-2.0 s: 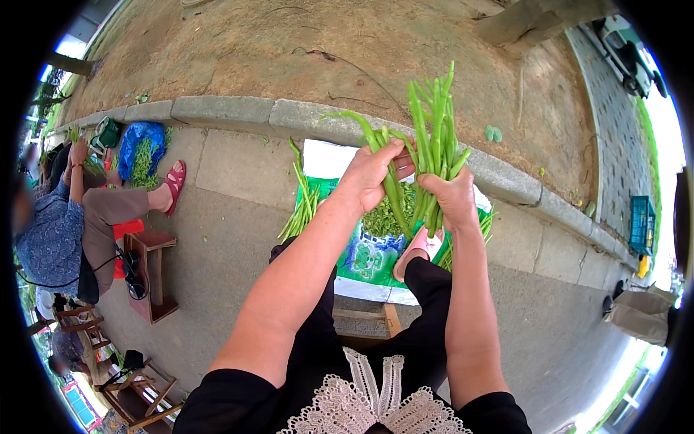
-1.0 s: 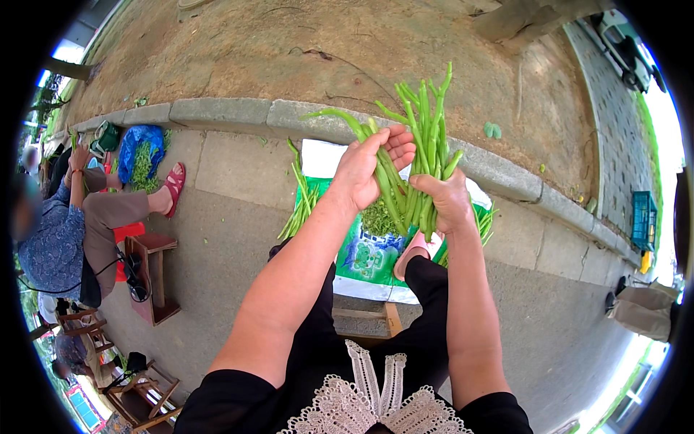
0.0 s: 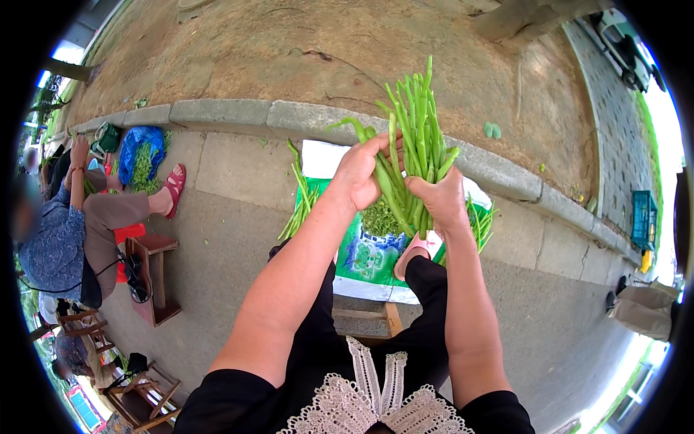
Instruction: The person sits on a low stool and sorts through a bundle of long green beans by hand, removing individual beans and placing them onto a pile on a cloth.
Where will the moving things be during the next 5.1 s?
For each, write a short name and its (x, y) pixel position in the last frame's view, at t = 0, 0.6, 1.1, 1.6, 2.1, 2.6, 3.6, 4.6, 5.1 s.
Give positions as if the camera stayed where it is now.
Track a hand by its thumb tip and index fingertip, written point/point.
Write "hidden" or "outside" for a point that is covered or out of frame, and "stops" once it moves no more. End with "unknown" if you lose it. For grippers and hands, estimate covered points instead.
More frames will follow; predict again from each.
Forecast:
bunch of long green beans: (414, 157) (414, 157) (408, 158) (409, 159) (403, 162) (391, 165) (393, 154) (358, 147) (279, 146)
left hand: (389, 136)/(403, 133) (390, 136)/(405, 129) (390, 134)/(407, 129) (391, 134)/(406, 132) (377, 133)/(392, 136) (377, 126)/(395, 133) (404, 150)/(410, 161) (349, 130)/(350, 136) (291, 141)/(289, 142)
right hand: (409, 178)/(410, 156) (408, 179)/(410, 149) (398, 183)/(408, 150) (403, 181)/(410, 152) (401, 191)/(402, 165) (377, 194)/(382, 173) (391, 197)/(399, 169) outside (428, 200)/(444, 178)

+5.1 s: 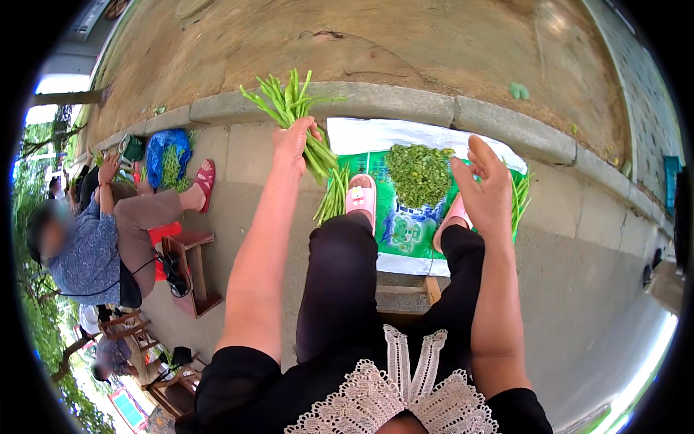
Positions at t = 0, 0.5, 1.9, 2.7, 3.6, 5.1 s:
bunch of long green beans: (298, 125) (323, 176) (325, 166) stops
bunch of long green beans: (519, 195) (519, 195) (503, 216) (500, 213) (510, 221) (429, 115)
left hand: (311, 119)/(310, 120) (326, 196)/(312, 192) (465, 207)/(483, 173) (455, 211)/(464, 187) (453, 211)/(464, 188) (442, 131)/(444, 120)
right hand: (457, 161)/(472, 138) (457, 197)/(467, 170) (489, 250)/(514, 244) (488, 241)/(500, 239) (506, 243)/(508, 240) (428, 119)/(424, 117)

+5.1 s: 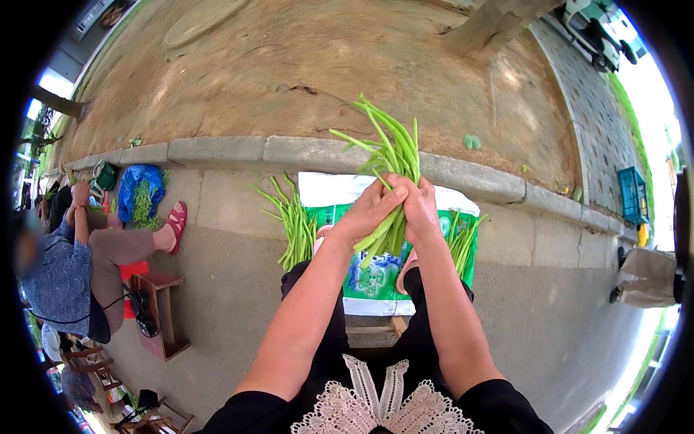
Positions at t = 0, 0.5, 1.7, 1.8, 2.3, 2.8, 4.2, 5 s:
left hand: (407, 188)/(407, 177) (426, 184)/(417, 181) (415, 178)/(413, 170) (412, 176)/(410, 170) (405, 176)/(402, 169) (411, 181)/(409, 174) (401, 171)/(398, 157) (413, 184)/(408, 173)
right hand: (395, 177)/(391, 175) (396, 171)/(402, 169) (434, 154)/(417, 160) (433, 156)/(420, 156) (443, 159)/(437, 156) (408, 167)/(407, 169) (452, 154)/(443, 156) (409, 171)/(412, 180)

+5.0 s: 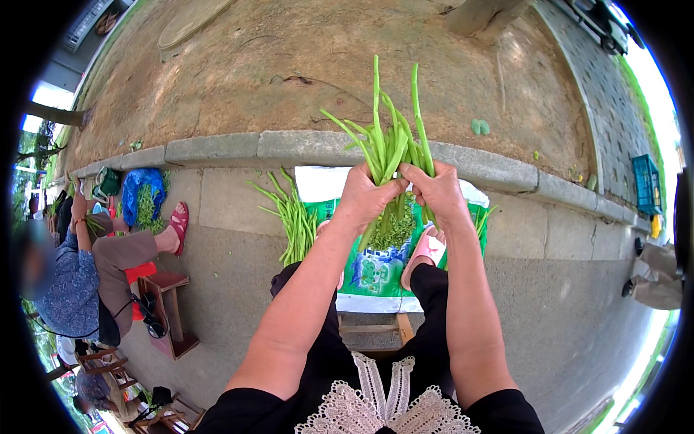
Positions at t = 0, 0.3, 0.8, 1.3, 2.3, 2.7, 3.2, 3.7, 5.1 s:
bunch of long green beans: (390, 163) (391, 168) (397, 163) (385, 176) (400, 164) (400, 169) (401, 169) (405, 175) (405, 174)
left hand: (408, 181)/(403, 168) (397, 169)/(393, 156) (413, 183)/(407, 163) (388, 158)/(389, 149) (399, 188)/(403, 173) (405, 191)/(411, 174) (407, 185)/(409, 174) (391, 161)/(391, 153) (396, 163)/(390, 157)
right hand: (404, 167)/(408, 176) (436, 151)/(429, 157) (404, 169)/(408, 174) (442, 150)/(439, 149) (394, 170)/(399, 180) (407, 165)/(404, 175) (401, 170)/(400, 176) (433, 153)/(425, 156) (405, 170)/(412, 171)

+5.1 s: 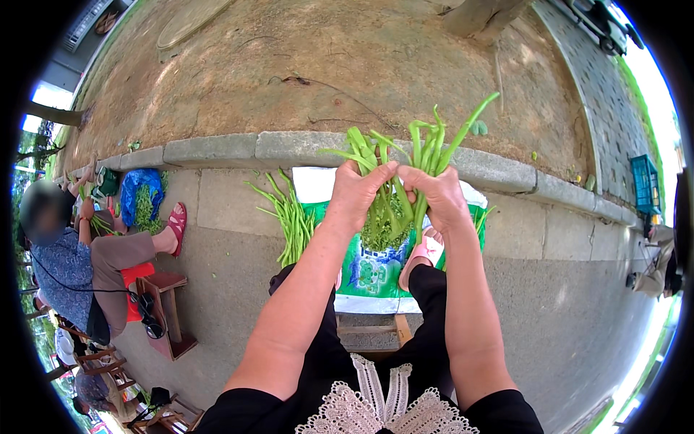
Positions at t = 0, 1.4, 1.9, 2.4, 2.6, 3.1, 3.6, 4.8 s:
bunch of long green beans: (401, 174) (393, 171) (393, 177) (439, 186) (397, 177) (403, 178) (410, 178) (458, 171)
left hand: (392, 163)/(387, 157) (383, 163)/(377, 157) (384, 158)/(386, 153) (374, 149)/(378, 147) (380, 153)/(385, 153) (392, 150)/(409, 155) (403, 164)/(398, 167) (370, 149)/(381, 152)
right hand: (402, 170)/(409, 171) (381, 180)/(381, 164) (384, 176)/(383, 162) (433, 165)/(431, 160) (388, 186)/(388, 176) (407, 177)/(402, 162) (417, 173)/(415, 170) (458, 151)/(452, 151)

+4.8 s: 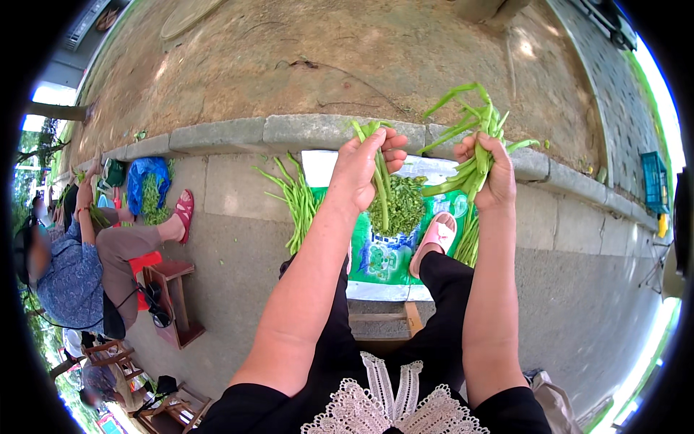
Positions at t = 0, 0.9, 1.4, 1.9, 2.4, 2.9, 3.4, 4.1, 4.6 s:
bunch of long green beans: (474, 155) (417, 162) (415, 163) (420, 164) (450, 161) (418, 159) (424, 154) stops
left hand: (383, 130)/(394, 134) (396, 134)/(411, 142) (403, 145)/(415, 149) (411, 149)/(419, 155) (390, 138)/(404, 145) (398, 141)/(412, 144) (402, 150)/(407, 162) (404, 143)/(416, 145) (408, 147)/(421, 151)
right hand: (474, 134)/(468, 134) (408, 164)/(409, 152) (403, 164)/(403, 156) (410, 163)/(409, 156) (448, 147)/(442, 149) (407, 165)/(404, 147) (416, 163)/(415, 161) (417, 153)/(415, 145) (409, 158)/(412, 148)

